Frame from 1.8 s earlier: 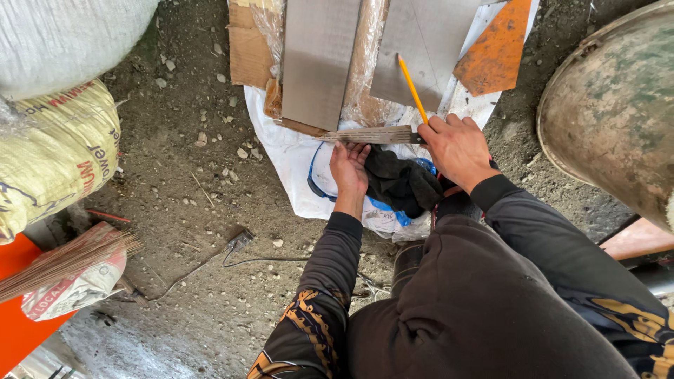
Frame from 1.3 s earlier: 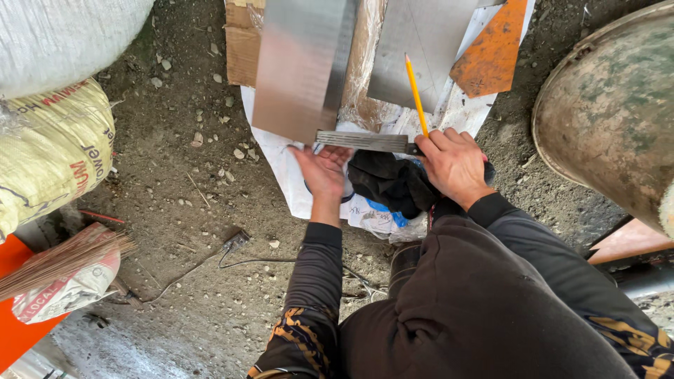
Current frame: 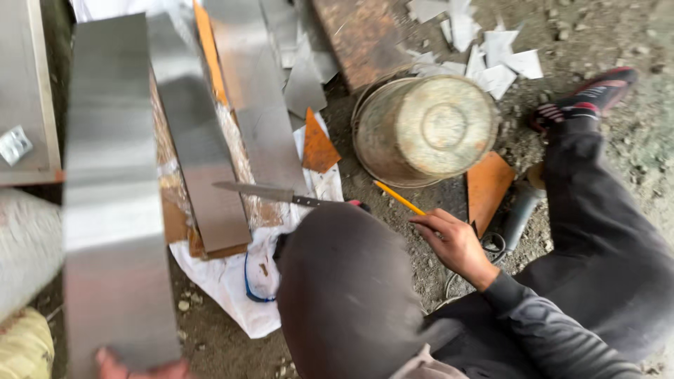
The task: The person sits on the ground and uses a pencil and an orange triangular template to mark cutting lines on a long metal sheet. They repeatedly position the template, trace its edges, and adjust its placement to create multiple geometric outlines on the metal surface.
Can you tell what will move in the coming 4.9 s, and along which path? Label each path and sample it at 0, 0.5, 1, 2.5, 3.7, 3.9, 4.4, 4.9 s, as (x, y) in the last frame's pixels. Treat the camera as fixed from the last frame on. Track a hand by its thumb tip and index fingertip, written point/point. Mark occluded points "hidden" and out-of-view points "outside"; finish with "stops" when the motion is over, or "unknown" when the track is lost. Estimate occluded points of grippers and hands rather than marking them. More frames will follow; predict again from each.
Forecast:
long metal sheet: (114, 195) (302, 130) (574, 93) (550, 87) (499, 119) (509, 113) (541, 111) (541, 111)
yellow pencil: (402, 200) (558, 160) (593, 205) hidden outside (653, 249) (658, 245) (666, 243)
orange kite-shaped template: (488, 186) (488, 186) (488, 186) (532, 163) (640, 159) (589, 172) (605, 185) (622, 174)
orange kite-shaped template: hidden hidden hidden (506, 184) (571, 142) (535, 173) (570, 192) (551, 218)
left hand: (115, 316)/(131, 297) (218, 231)/(220, 204) (429, 176)/(424, 163) (453, 174)/(440, 181) (437, 163)/(412, 146) (437, 154)/(413, 139) (369, 122)/(358, 117) (387, 117)/(380, 117)
right hand: (420, 231)/(414, 221) (593, 187)/(587, 179) (672, 172)/(650, 177) (519, 168)/(561, 178) (656, 147)/(645, 158) (609, 174)/(598, 185) (613, 178)/(614, 188) (636, 168)/(633, 184)

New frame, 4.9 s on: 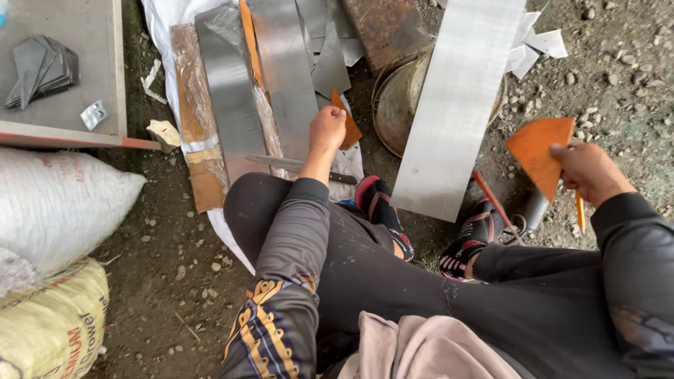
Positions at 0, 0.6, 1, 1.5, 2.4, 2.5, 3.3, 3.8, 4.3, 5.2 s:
long metal sheet: (463, 93) (463, 93) (463, 93) (452, 72) (451, 75) (449, 75) (445, 80) (445, 83) (444, 83) (442, 91)
yellow pencil: (580, 208) (601, 139) (565, 173) (530, 204) (501, 193) (501, 192) hidden hidden hidden hidden
orange kite-shaped template: (540, 149) (454, 176) (442, 131) (478, 135) (430, 142) stops
orange kite-shaped template: (493, 200) (450, 197) stops
left hand: (342, 109)/(336, 109) (427, 154)/(426, 149) (403, 148)/(403, 148) (410, 153)/(411, 162) (413, 166)/(414, 164) (412, 165)/(410, 159) (407, 168)/(406, 149) stops
right hand: (552, 146)/(552, 160) (500, 128)/(501, 134) (454, 130)/(465, 125) (501, 134)/(506, 123) (440, 153)/(450, 128) (440, 152)/(449, 127) stops

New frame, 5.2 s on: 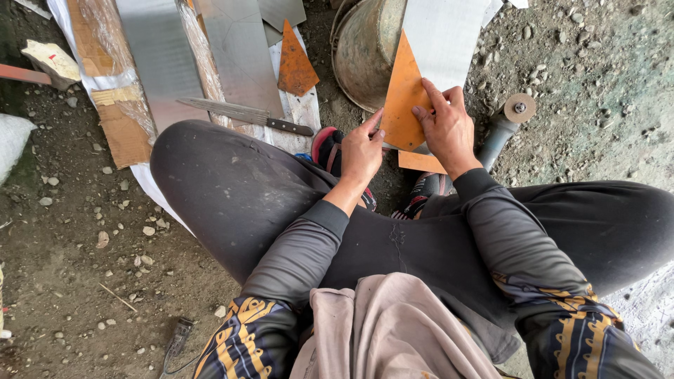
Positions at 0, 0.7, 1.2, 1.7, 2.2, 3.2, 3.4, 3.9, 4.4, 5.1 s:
long metal sheet: (440, 37) (442, 34) (443, 30) (443, 28) (442, 24) (443, 23) (443, 25) stops

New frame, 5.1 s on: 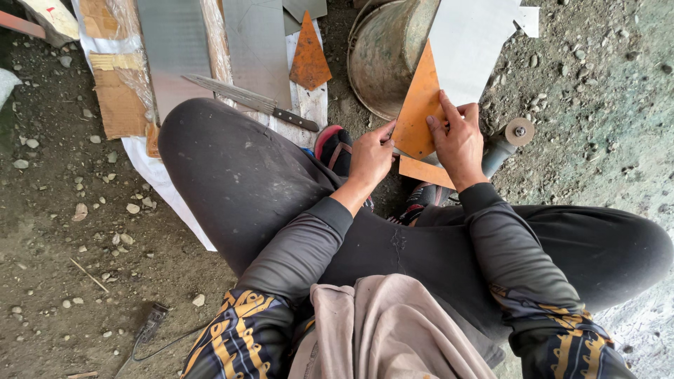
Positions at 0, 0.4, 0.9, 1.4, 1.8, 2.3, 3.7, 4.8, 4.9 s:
yellow pencil: hidden hidden hidden hidden hidden hidden (458, 61) (473, 174) (467, 176)
orange kite-shaped template: (420, 108) (421, 109) (420, 108) (419, 110) (422, 109) (428, 108) (426, 121) stops
left hand: (393, 141)/(396, 116) (392, 140)/(397, 118) (387, 141)/(395, 117) (386, 140)/(396, 119) (402, 134)/(393, 99) (421, 113)/(427, 69) (406, 121)/(422, 64) (410, 106)/(416, 73) (409, 107)/(415, 73)
right hand: (429, 119)/(443, 92) (430, 120)/(443, 93) (430, 119)/(443, 92) (430, 119)/(443, 93) (430, 120)/(442, 93) (428, 121)/(440, 94) (466, 60)/(462, 62) (478, 179)/(477, 178) (469, 181)/(470, 178)

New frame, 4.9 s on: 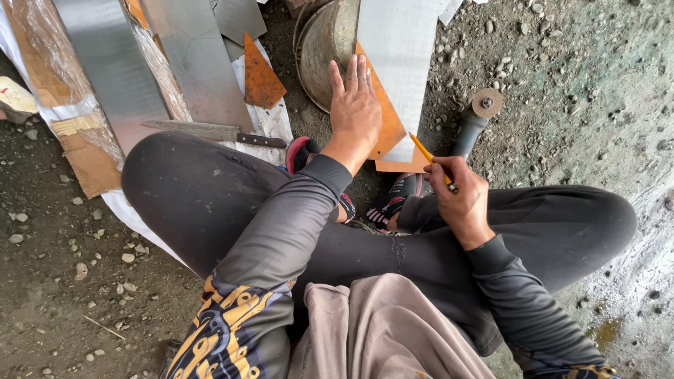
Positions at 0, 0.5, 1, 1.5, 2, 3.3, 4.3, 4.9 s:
long metal sheet: (397, 51) (397, 51) (397, 51) (397, 51) (408, 41) (406, 28) (386, 37) (386, 37)
yellow pencil: (432, 160) (401, 189) (396, 187) (372, 188) (437, 193) (462, 170) (430, 180) hidden
orange kite-shaped template: (385, 116) (385, 116) (385, 116) (385, 116) (387, 113) (412, 100) (384, 82) (382, 80)
left hand: (365, 104)/(364, 71) (362, 106)/(362, 76) (367, 109)/(363, 81) (364, 107)/(364, 78) (381, 141)/(369, 66) (394, 118)/(405, 111) (362, 119)/(334, 75) (385, 143)/(373, 86)
right hand: (434, 165)/(436, 161) (404, 189)/(405, 186) (396, 194)/(400, 188) (363, 185)/(367, 180) (424, 133)/(420, 138) (459, 106)/(429, 134) (395, 118)/(398, 126) (391, 121)/(396, 130)

